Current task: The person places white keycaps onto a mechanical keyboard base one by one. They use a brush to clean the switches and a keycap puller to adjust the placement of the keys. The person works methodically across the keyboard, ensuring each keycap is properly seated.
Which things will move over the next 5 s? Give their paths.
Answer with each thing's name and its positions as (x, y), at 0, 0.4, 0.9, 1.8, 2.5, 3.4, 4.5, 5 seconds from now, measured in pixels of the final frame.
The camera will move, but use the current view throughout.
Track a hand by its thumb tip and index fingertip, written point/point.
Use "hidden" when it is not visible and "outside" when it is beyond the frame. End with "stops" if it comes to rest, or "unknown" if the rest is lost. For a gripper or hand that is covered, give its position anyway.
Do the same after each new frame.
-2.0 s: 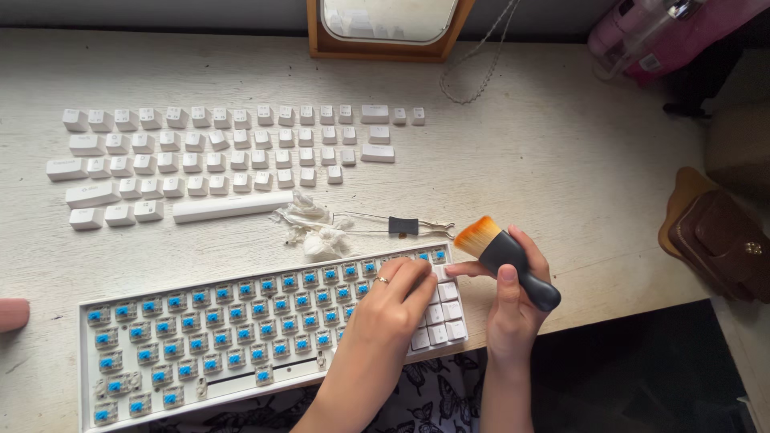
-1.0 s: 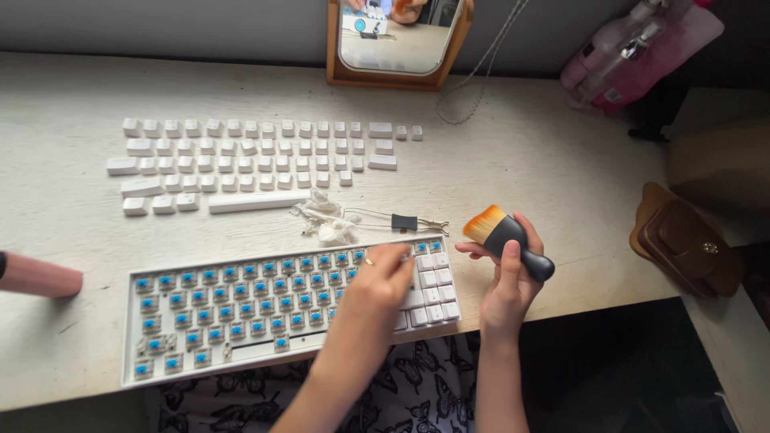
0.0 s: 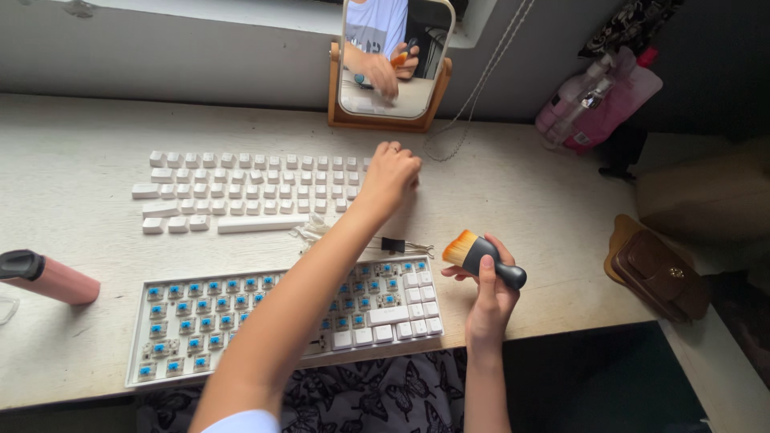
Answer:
black brush with orange bristles: (481, 256) (480, 271) (413, 306) (377, 330) (430, 316) (477, 260) (466, 246) (456, 246)
small white keycap: (404, 233) (403, 271) (374, 301) hidden (374, 306) hidden (426, 250) (426, 251)
left hand: (412, 180)/(412, 175) (403, 285)/(409, 261) (371, 309)/(378, 276) (370, 316)/(327, 258) (378, 321)/(342, 269) (425, 261)/(425, 241) (425, 267)/(426, 251) (419, 274)/(423, 250)
right hand: (486, 257)/(484, 235) (472, 275)/(481, 255) (401, 311)/(412, 287) (372, 334)/(376, 318) (421, 319)/(430, 304) (475, 258)/(493, 251) (467, 258)/(478, 241) (456, 257)/(465, 240)

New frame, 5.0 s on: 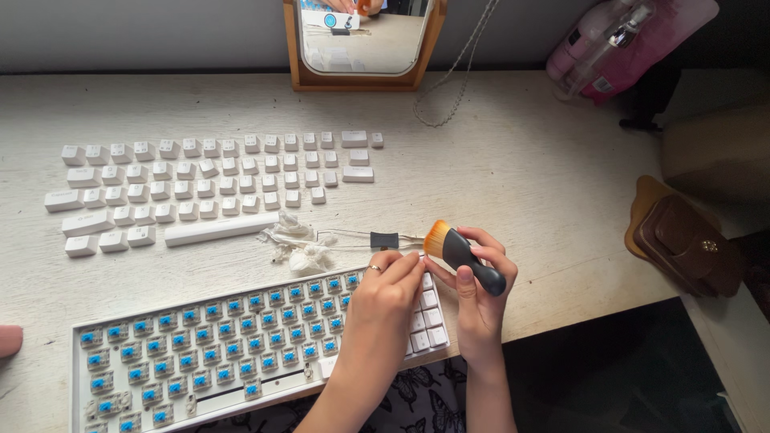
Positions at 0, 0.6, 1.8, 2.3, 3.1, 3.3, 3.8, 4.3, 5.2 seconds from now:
black brush with orange bristles: (461, 254) (485, 250) (490, 255) (487, 262) (449, 300) (392, 349) (363, 376) (342, 398) (361, 380)
small white keycap: (377, 140) (377, 140) (377, 140) (382, 141) (374, 255) (366, 269) (343, 310) hidden hidden
left hand: (417, 287)/(421, 258) (416, 282)/(418, 254) (451, 339)/(431, 277) (375, 159)/(375, 141) (365, 272)/(379, 250) (358, 316)/(374, 289) (334, 337)/(342, 300) (340, 365)/(322, 327) (348, 364)/(277, 317)
right hand: (461, 267)/(472, 245) (488, 264)/(504, 246) (502, 262)/(514, 242) (498, 267)/(507, 249) (448, 304)/(464, 291) (382, 352)/(401, 355) (361, 377)/(374, 380) (337, 411)/(344, 406) (368, 391)/(376, 399)

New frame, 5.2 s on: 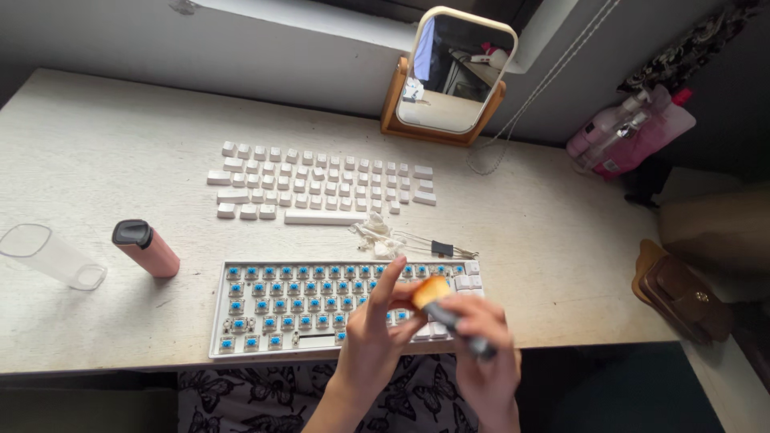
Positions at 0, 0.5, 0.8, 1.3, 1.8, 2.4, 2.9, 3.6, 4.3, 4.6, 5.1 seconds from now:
black brush with orange bristles: (448, 315) (523, 260) (507, 249) (500, 249) (498, 248) (498, 251) (498, 253) (517, 261) (520, 263) (522, 263) (455, 318)
long white Enter keycap: (425, 197) (425, 197) (425, 197) (425, 197) (425, 197) (425, 197) (425, 197) (425, 197) (445, 204) (457, 208) (431, 283)
left hand: (429, 315)/(400, 259) (441, 286)/(440, 273) (456, 267)/(454, 269) (454, 276)/(461, 265) (447, 286)/(459, 274) (448, 289)/(467, 255) (462, 292)/(466, 267) (399, 198)/(406, 198) (419, 199)/(424, 202) (453, 218)/(452, 208) (422, 300)/(439, 282)
right hand: (448, 329)/(464, 322) (535, 261)/(534, 251) (483, 269)/(506, 236) (479, 265)/(495, 231) (480, 263)/(493, 232) (480, 265)/(492, 234) (488, 269)/(495, 236) (509, 265)/(522, 250) (514, 270)/(565, 253) (514, 270)/(559, 254) (434, 323)/(454, 307)

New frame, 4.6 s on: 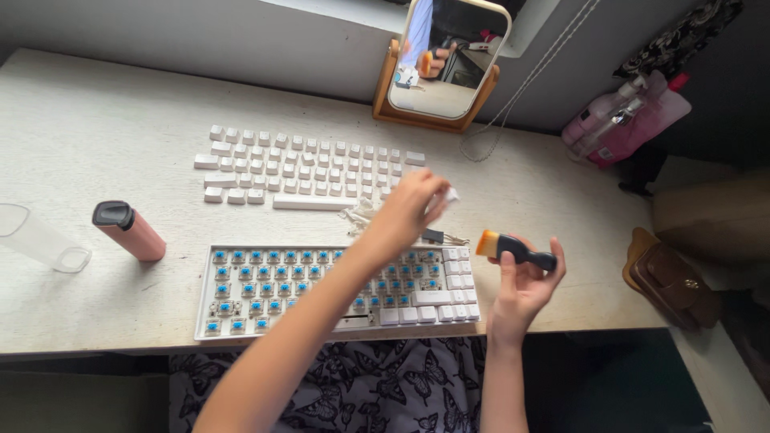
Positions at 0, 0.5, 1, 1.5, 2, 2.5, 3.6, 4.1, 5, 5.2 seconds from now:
black brush with orange bristles: (514, 250) (444, 301) (453, 290) (474, 295) (431, 330) (462, 318) (502, 258) (493, 248) (482, 246) (482, 246)
long white Enter keycap: (450, 195) (422, 267) (415, 270) (416, 277) (426, 276) (417, 284) (410, 262) (439, 271) stops
left hand: (446, 204)/(446, 195) (413, 284)/(430, 267) (408, 285)/(425, 264) (421, 290)/(412, 254) (419, 308)/(366, 245) (412, 301)/(348, 256) (409, 277)/(408, 253) (436, 282)/(436, 269) (433, 289)/(436, 275) (433, 289)/(437, 275)
right hand: (506, 256)/(550, 241) (424, 306)/(444, 290) (442, 284)/(459, 273) (460, 298)/(482, 286) (426, 329)/(447, 329) (454, 317)/(471, 318) (506, 261)/(528, 266) (488, 261)/(477, 264) (471, 267)/(452, 268) (471, 269)/(453, 269)

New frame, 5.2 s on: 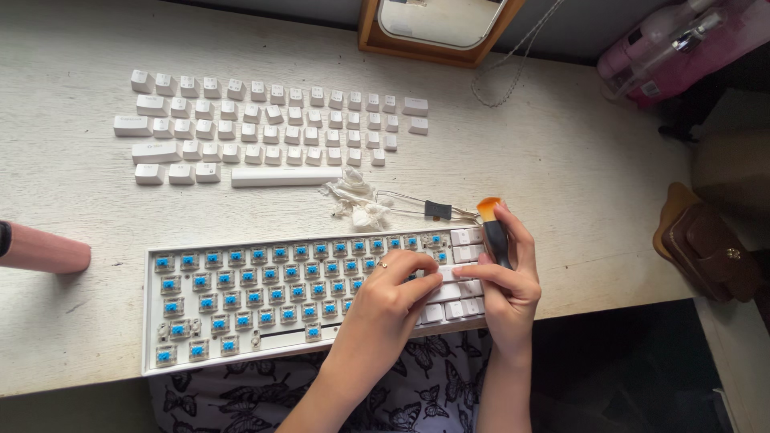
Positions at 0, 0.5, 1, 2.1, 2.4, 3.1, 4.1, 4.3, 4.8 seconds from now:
black brush with orange bristles: (496, 236) (494, 236) (490, 245) (484, 251) (477, 252) (481, 255) (499, 252) (502, 252) (484, 307)
medium-width white keycap: (419, 125) (419, 125) (419, 125) (419, 125) (419, 125) (419, 125) hidden hidden (414, 310)
left hand: (433, 297)/(438, 280) (436, 300)/(441, 283) (426, 311)/(434, 278) (422, 300)/(437, 273) (445, 302)/(433, 280) (435, 303)/(426, 292) (402, 130)/(407, 130) (413, 130)/(414, 129) (410, 322)/(423, 293)
right hand: (480, 262)/(459, 267) (480, 263)/(455, 269) (479, 284)/(452, 278) (468, 281)/(449, 274) (466, 285)/(446, 275) (464, 281)/(445, 278) (494, 269)/(509, 250) (501, 271)/(514, 251) (494, 325)/(508, 294)

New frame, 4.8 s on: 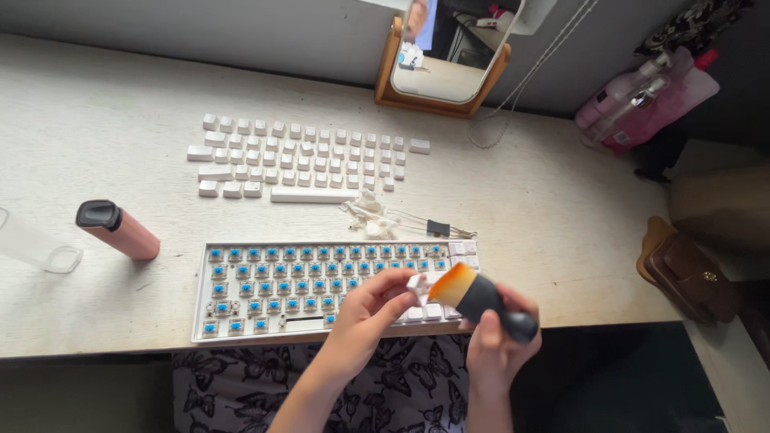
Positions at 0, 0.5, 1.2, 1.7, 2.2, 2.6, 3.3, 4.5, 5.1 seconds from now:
black brush with orange bristles: (480, 300) (453, 312) (450, 285) (459, 304) (489, 261) (502, 254) stops
medium-width white keycap: (417, 285) (402, 280) (401, 272) (415, 274) (435, 263) (445, 244) stops
left hand: (414, 298)/(426, 279) (392, 291)/(414, 271) (399, 287)/(423, 269) (412, 294)/(411, 263) (428, 281)/(429, 260) (438, 259)/(436, 244) (440, 260)/(436, 250) (439, 263)/(436, 257) (435, 261)/(431, 257)
right hand: (488, 313)/(500, 289) (448, 323)/(471, 294) (444, 296)/(463, 275) (458, 309)/(470, 283) (484, 270)/(498, 245) (494, 269)/(504, 239) (466, 262)/(485, 270) (464, 261)/(468, 266) (468, 258)/(473, 266)

